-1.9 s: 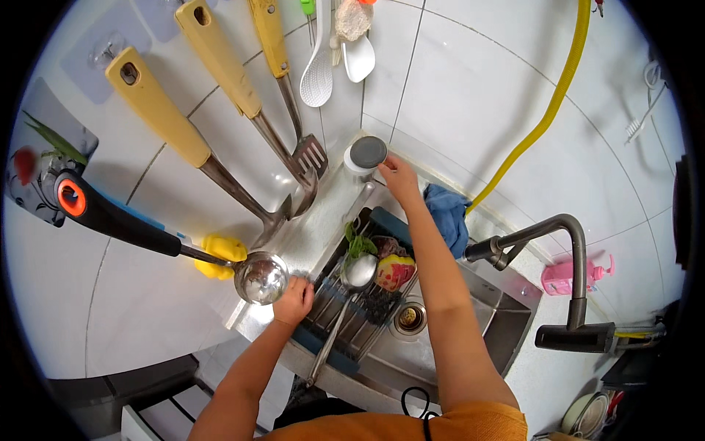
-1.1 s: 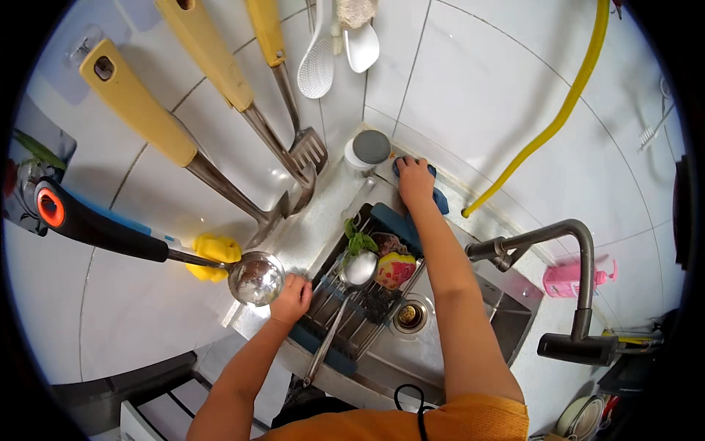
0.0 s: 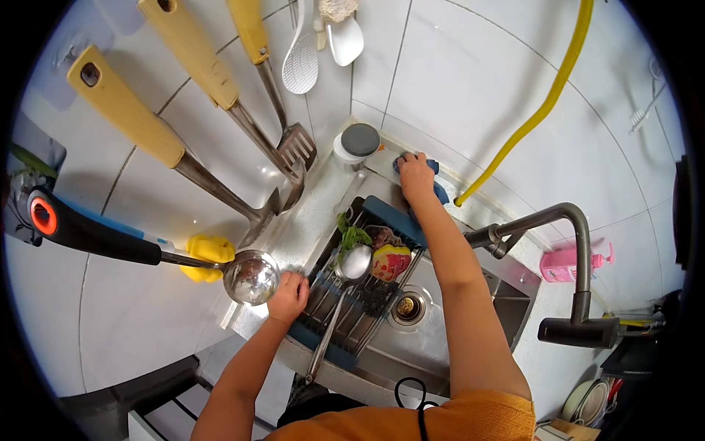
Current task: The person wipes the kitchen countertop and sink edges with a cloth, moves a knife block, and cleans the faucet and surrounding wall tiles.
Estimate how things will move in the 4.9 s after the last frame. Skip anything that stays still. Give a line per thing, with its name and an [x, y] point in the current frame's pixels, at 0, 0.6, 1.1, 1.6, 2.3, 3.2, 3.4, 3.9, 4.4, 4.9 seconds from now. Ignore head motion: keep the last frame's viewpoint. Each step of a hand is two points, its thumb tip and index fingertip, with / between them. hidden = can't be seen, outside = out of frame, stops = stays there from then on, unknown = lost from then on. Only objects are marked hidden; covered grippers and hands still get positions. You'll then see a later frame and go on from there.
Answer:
blue cleaning cloth: [424, 179] [423, 187] [425, 189] [423, 192] [429, 234] [412, 210] [438, 239] [442, 261] [408, 158] [415, 175]
right hand: [404, 171]/[402, 168] [406, 176]/[403, 174] [408, 179]/[404, 175] [413, 186]/[404, 180] [431, 229]/[430, 210] [405, 216]/[397, 199] [439, 244]/[435, 228] [451, 252]/[442, 240] [400, 164]/[397, 154] [408, 174]/[406, 164]

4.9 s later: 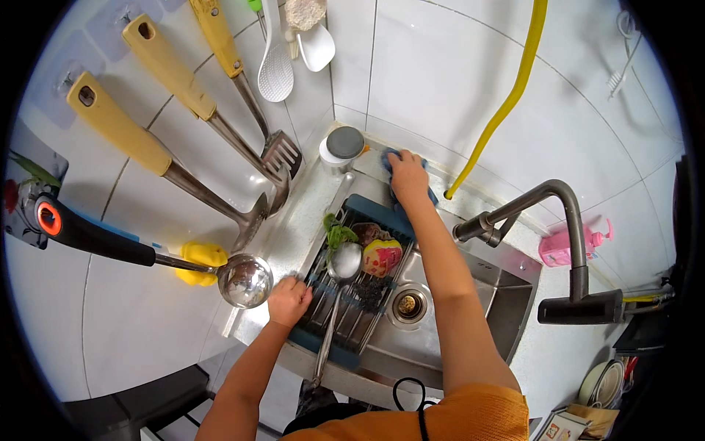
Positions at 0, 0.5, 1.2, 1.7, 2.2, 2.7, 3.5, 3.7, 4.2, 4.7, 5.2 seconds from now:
blue cleaning cloth: [403, 172] [411, 215] [411, 201] [403, 179] [410, 192] [431, 246] [484, 213] [461, 203] [492, 231] [446, 286] [433, 221]
right hand: [397, 172]/[394, 162] [414, 198]/[418, 193] [418, 189]/[409, 176] [390, 166]/[388, 162] [398, 184]/[395, 180] [429, 233]/[425, 225] [486, 230]/[490, 207] [469, 213]/[469, 193] [497, 226]/[491, 211] [462, 284]/[450, 273] [436, 223]/[447, 207]

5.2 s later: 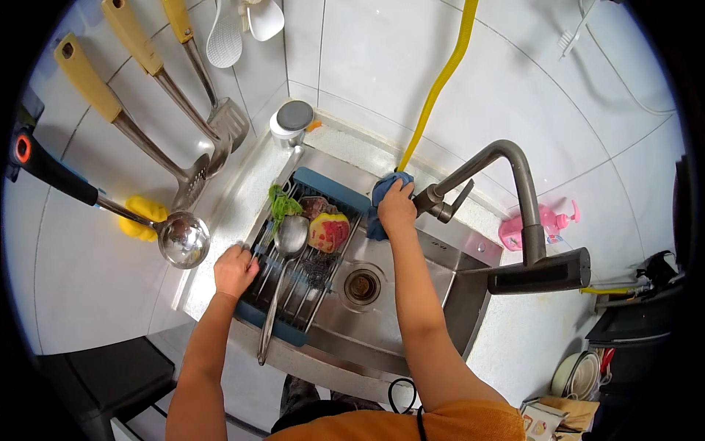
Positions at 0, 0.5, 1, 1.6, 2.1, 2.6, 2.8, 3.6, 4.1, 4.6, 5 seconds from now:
blue cleaning cloth: [384, 198] [372, 198] [382, 223] [458, 254] [449, 175] [450, 186] [487, 205] [451, 218] [438, 229] [426, 254] [439, 268]
right hand: [388, 200]/[400, 185] [381, 205]/[379, 188] [383, 226]/[386, 206] [467, 249]/[465, 232] [463, 195]/[454, 178] [456, 203]/[459, 188] [478, 225]/[485, 208] [457, 224]/[468, 195] [448, 232]/[457, 201] [429, 251]/[445, 230] [450, 267]/[463, 247]

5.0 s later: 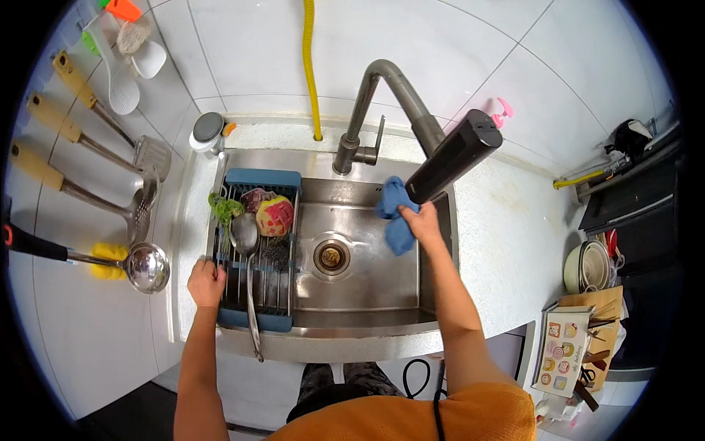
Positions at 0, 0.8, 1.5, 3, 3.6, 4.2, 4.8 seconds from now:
blue cleaning cloth: [395, 213] [367, 177] [450, 243] [468, 281] [471, 262] [467, 263] [463, 264]
pink pump soap bottle: [483, 127] [483, 127] [483, 127] [483, 127] [472, 142] [408, 131] [396, 135]
left hand: [218, 268]/[212, 276] [214, 269]/[208, 276] [213, 264]/[206, 271] [321, 302]/[317, 309] [339, 309]/[335, 313] [337, 309]/[334, 315] [329, 309]/[325, 315]
right hand: [403, 207]/[408, 184] [376, 189]/[376, 167] [459, 256]/[451, 235] [479, 286]/[479, 267] [463, 144]/[481, 127] [407, 147]/[431, 117] [476, 278]/[484, 263]

